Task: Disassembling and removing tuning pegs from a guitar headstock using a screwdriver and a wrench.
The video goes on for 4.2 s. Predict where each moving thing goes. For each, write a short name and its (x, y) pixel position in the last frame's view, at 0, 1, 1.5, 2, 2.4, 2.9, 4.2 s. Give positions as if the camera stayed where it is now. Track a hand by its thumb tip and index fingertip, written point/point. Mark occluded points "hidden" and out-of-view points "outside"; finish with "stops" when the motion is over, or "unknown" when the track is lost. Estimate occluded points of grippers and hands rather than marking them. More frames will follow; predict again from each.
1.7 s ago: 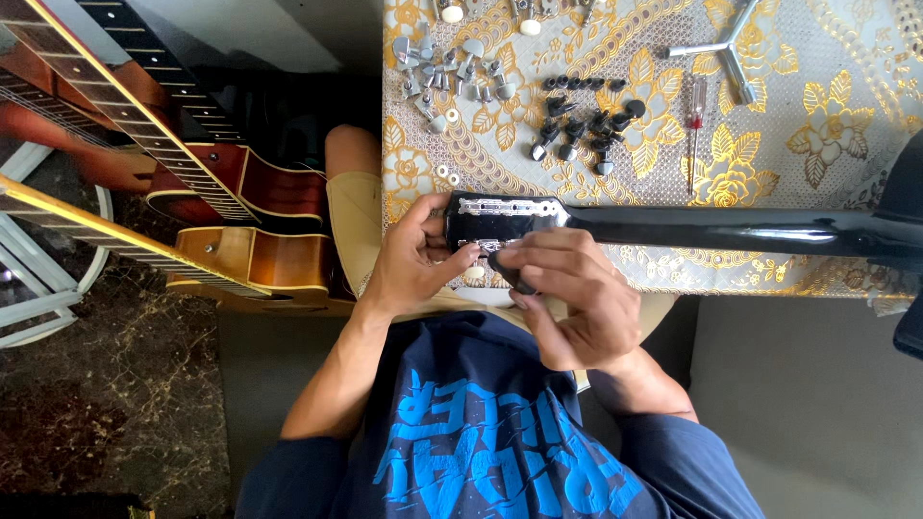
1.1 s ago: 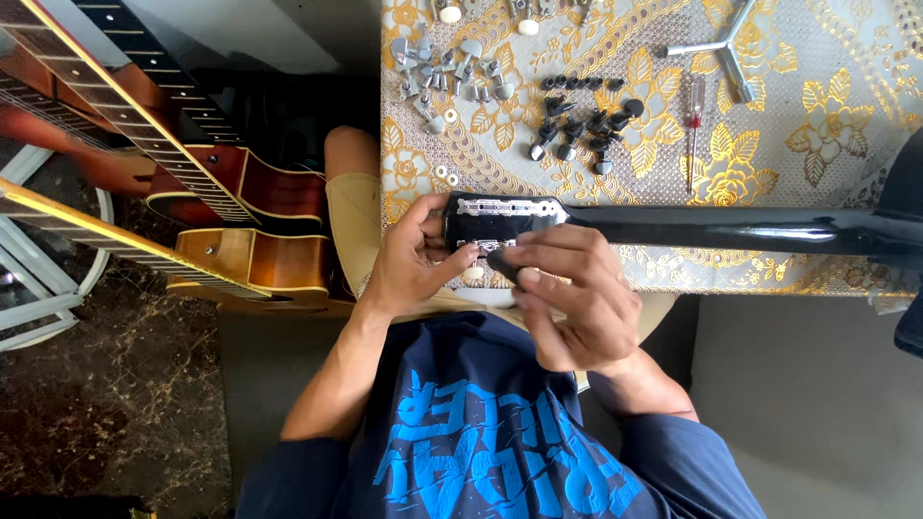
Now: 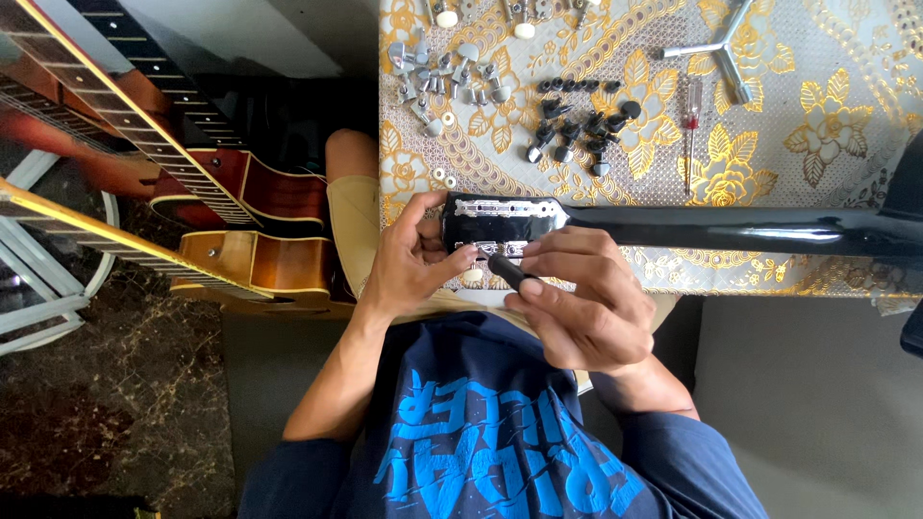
black-handled screwdriver: (509, 271) (507, 257) (508, 253) (510, 247) (519, 248) (629, 248) (634, 239)
left hand: (477, 255)/(459, 200) (449, 225)/(454, 201) (430, 223)/(447, 196) (436, 236)/(447, 233) (489, 250)/(485, 245) (487, 250)/(482, 247) (512, 216)/(517, 197)
right hand: (510, 295)/(519, 292) (514, 268)/(519, 261) (515, 265)/(524, 254) (514, 256)/(522, 245) (527, 258)/(537, 244) (666, 235)/(659, 202) (568, 225)/(570, 215)

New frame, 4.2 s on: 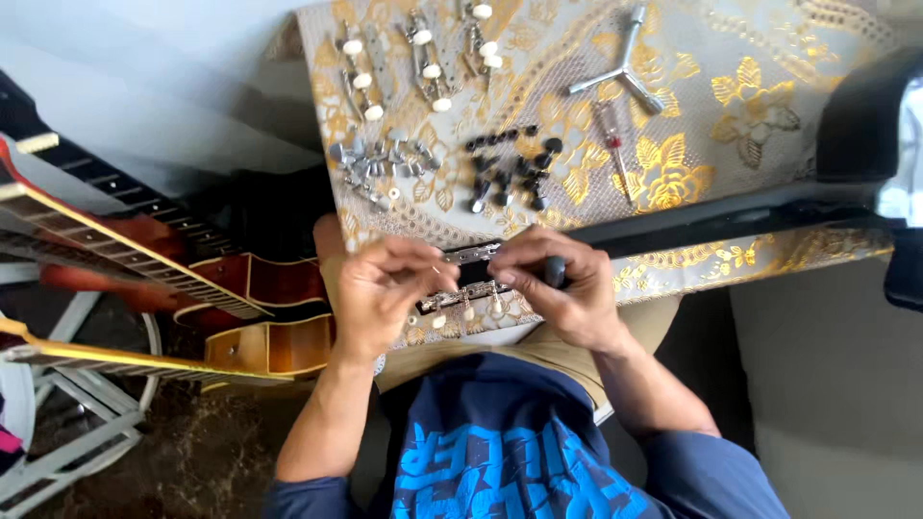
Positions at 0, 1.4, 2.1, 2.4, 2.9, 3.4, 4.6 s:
black-handled screwdriver: (554, 271) outside (550, 33) (539, 34) (543, 29) (590, 172) hidden
small metal tuner post: (438, 271) (496, 29) (502, 44) (505, 50) (510, 60) hidden (529, 54)
left hand: (448, 273)/(447, 256) (504, 5)/outside (506, 43)/(515, 19) (499, 46)/(511, 30) (494, 57)/(503, 47) (501, 77)/(514, 55) (457, 312)/(465, 309)
right hand: (495, 272)/(492, 263) (542, 25)/(543, 23) (546, 61)/(537, 55) (536, 65)/(534, 56) (530, 48)/(532, 48) (542, 176)/(537, 182) (498, 308)/(496, 273)

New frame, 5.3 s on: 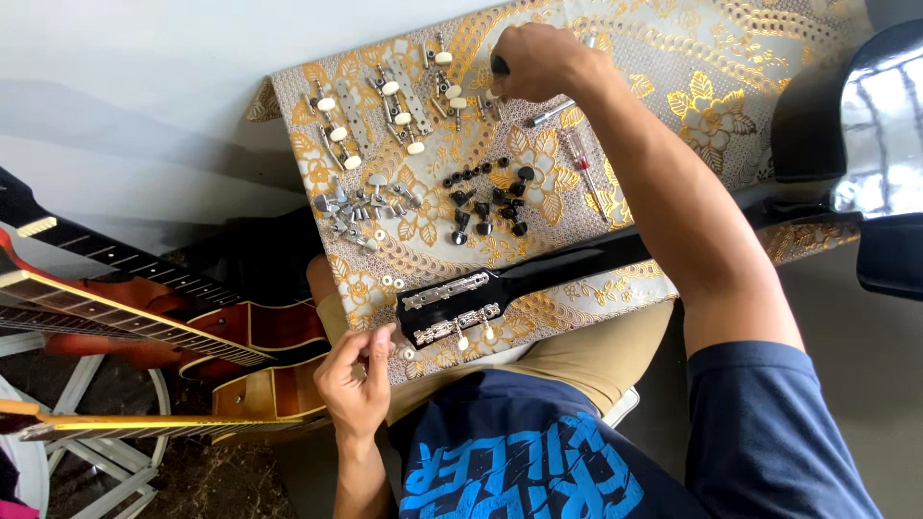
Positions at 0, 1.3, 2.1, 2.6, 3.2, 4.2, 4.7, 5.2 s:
black-handled screwdriver: (500, 65) hidden hidden (457, 343) (459, 339) (464, 348) (457, 338) (463, 346)
left hand: (383, 336)/(392, 329) (443, 333)/(385, 285) (448, 326)/(389, 272) (448, 329)/(388, 273) (445, 328)/(389, 273) (467, 349)/(456, 320) (467, 364)/(432, 329) (459, 340)/(459, 318)
right hand: (501, 89)/(516, 86) (476, 302)/(505, 350) (480, 405)/(429, 354) (448, 360)/(451, 357) (457, 358)/(457, 349) (463, 370)/(468, 353) (460, 359)/(460, 357) (461, 371)/(466, 354)

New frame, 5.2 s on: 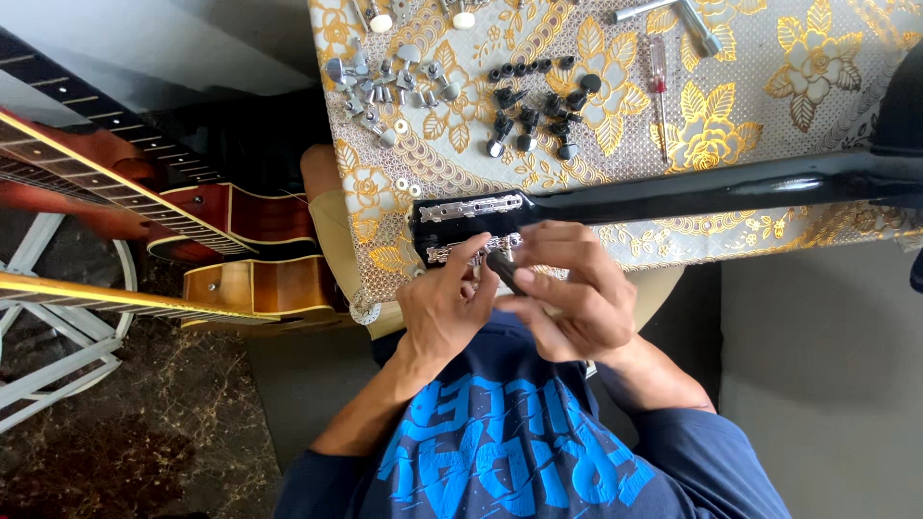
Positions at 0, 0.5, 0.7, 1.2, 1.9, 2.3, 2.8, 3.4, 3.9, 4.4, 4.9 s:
black-handled screwdriver: (503, 270) (506, 265) (501, 264) (500, 273) (559, 153) (559, 163) (543, 256) (513, 272) (518, 269) (503, 276) (510, 269)
right hand: (502, 296)/(515, 278) (510, 288)/(514, 275) (511, 289)/(511, 283) (501, 296)/(519, 278) (614, 141)/(622, 139) (555, 194)/(578, 174) (511, 263)/(542, 228) (498, 277)/(511, 254) (504, 278)/(525, 265) (510, 285)/(501, 274) (513, 286)/(514, 267)

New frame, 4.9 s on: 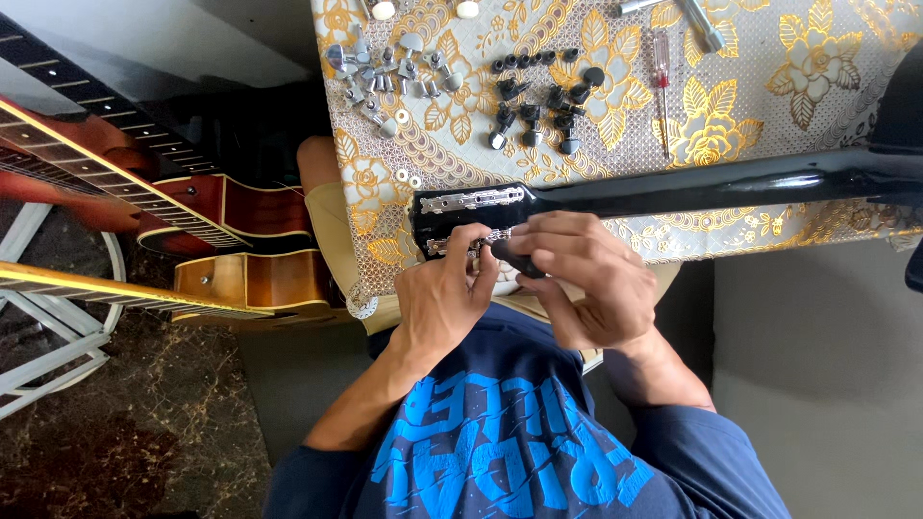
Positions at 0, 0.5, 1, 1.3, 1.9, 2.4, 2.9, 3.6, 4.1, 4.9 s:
black-handled screwdriver: (515, 258) (505, 253) (506, 262) (506, 260) (507, 258) (597, 260) (506, 263) (565, 275) (611, 262) outside
tuning peg with white knob: hidden hidden hidden hidden hidden hidden (476, 262) (485, 253) (491, 257) outside
left hand: (484, 255)/(485, 234) (485, 256)/(487, 235) (483, 257)/(487, 235) (487, 263)/(484, 224) (483, 253)/(488, 234) (491, 256)/(484, 230) (490, 265)/(475, 251) (490, 268)/(484, 263) (495, 271)/(493, 270) outside
right hand: (517, 276)/(519, 257) (512, 273)/(516, 267) (503, 288)/(516, 281) (507, 284)/(521, 275) (501, 282)/(516, 263) (590, 273)/(580, 268) (494, 243)/(488, 252) (528, 248)/(520, 255) (564, 231)/(558, 234) outside

